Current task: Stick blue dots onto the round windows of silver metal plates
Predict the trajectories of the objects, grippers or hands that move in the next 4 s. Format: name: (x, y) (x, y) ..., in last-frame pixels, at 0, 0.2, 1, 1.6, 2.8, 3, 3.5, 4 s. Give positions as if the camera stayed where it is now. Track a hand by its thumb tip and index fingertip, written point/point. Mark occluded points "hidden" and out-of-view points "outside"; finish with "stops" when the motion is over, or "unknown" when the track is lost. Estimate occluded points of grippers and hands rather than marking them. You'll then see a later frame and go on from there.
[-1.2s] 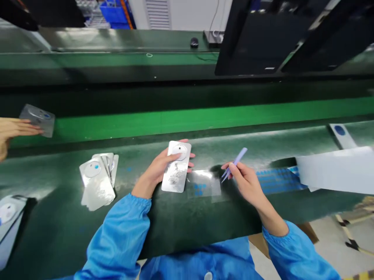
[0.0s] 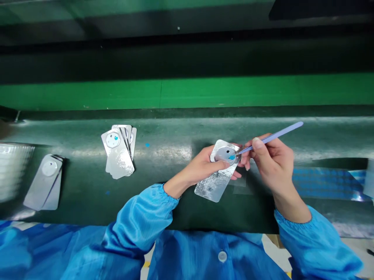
silver metal plate with round window: (217, 171) (219, 171) (219, 169) (224, 166) (213, 157) (199, 149) (173, 148) (173, 162)
lavender tweezers: (270, 138) (272, 140) (267, 139) (267, 138) (243, 158) (239, 160) stops
blue dot sticker: (232, 157) (233, 159) (232, 159) (230, 152) hidden hidden hidden (174, 141)
left hand: (239, 167)/(242, 149) (240, 167)/(244, 149) (240, 167)/(244, 149) (238, 160)/(238, 139) (220, 145)/(225, 136) (202, 130)/(205, 124) (173, 130)/(175, 128) (168, 143)/(173, 143)
right hand: (255, 140)/(247, 148) (254, 142)/(249, 150) (248, 141)/(245, 149) (248, 144)/(245, 139) unknown

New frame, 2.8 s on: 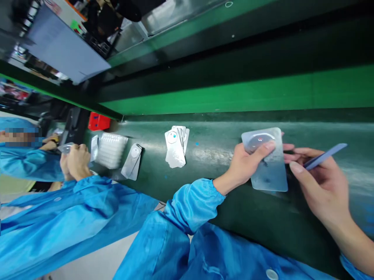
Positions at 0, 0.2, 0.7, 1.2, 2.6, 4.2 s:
silver metal plate with round window: (266, 159) (249, 149) (224, 145) (221, 159) (167, 147) (167, 147)
lavender tweezers: (309, 166) (303, 168) (303, 166) (303, 168) (304, 166) (368, 183)
blue dot sticker: hidden hidden hidden (223, 139) (172, 138) (172, 138)
left hand: (278, 147)/(284, 139) (257, 130)/(259, 124) (228, 128)/(225, 127) (219, 141)/(222, 141) (164, 127)/(153, 122) (252, 93)/(293, 73)

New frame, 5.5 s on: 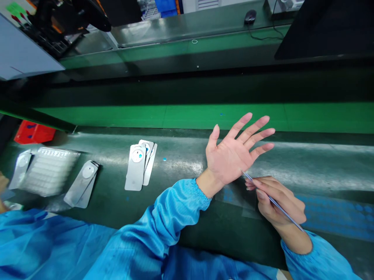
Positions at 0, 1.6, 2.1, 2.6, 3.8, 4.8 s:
silver metal plate with round window: hidden hidden (339, 91) (324, 79) (211, 172) (219, 182)
lavender tweezers: (273, 201) hidden hidden outside (251, 181) (274, 172)
left hand: (217, 124)/(251, 112) (251, 145)/(251, 154) (250, 145)/(248, 155) (247, 136)/(251, 140) (221, 168)/(224, 162) (232, 181)/(233, 171)

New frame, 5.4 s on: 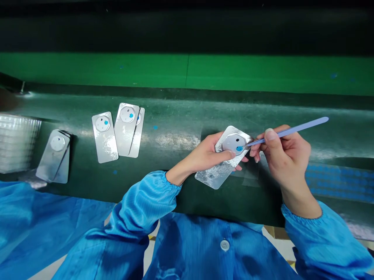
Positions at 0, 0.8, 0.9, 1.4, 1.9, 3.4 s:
silver metal plate with round window: (223, 158) (227, 157) (229, 154) (235, 156) (233, 159) (193, 119)
lavender tweezers: (287, 132) (337, 140) (295, 132) (261, 139) (259, 139) (213, 151)
blue dot sticker: (239, 149) (239, 143) (238, 139) (240, 140) (242, 142) hidden
left hand: (246, 156)/(245, 145) (250, 148)/(244, 140) (247, 147)/(240, 124) (247, 151)/(242, 124) (246, 151)/(241, 125) (205, 102)/(198, 101)
right hand: (267, 132)/(260, 141) (307, 134)/(291, 143) (272, 134)/(266, 131) (244, 140)/(241, 143) (242, 145)/(246, 149) (201, 147)/(212, 150)

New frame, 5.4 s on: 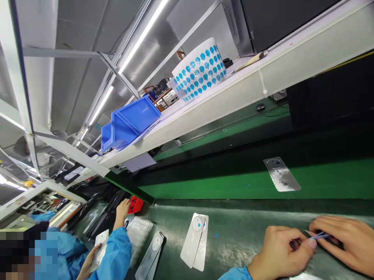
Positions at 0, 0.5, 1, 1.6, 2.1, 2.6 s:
lavender tweezers: (316, 237) (328, 240) (330, 240) stops
left hand: (317, 250)/(313, 255) (337, 259)/(320, 256) (343, 260)/(326, 257) (336, 257)/(324, 258) stops

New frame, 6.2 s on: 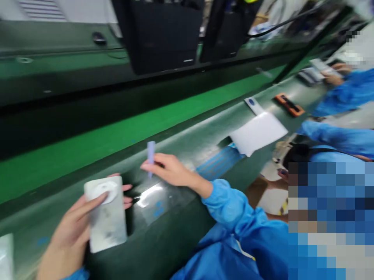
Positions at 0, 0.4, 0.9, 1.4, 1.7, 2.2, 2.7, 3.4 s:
silver metal plate with round window: hidden (110, 238) (118, 233) (129, 227) (132, 227) (133, 226) (134, 225) (138, 216)
lavender tweezers: (151, 158) (163, 186) (167, 197) (159, 176) (155, 177) (153, 177) (153, 177) (157, 174)
blue dot sticker: hidden hidden hidden (144, 210) (140, 209) (140, 209) (139, 209) (138, 197)
right hand: (139, 169)/(140, 171) (151, 198)/(157, 200) (158, 210)/(163, 212) (149, 187)/(156, 192) (144, 186)/(150, 190) (141, 188)/(149, 190) (139, 187)/(149, 190) (145, 187)/(147, 182)

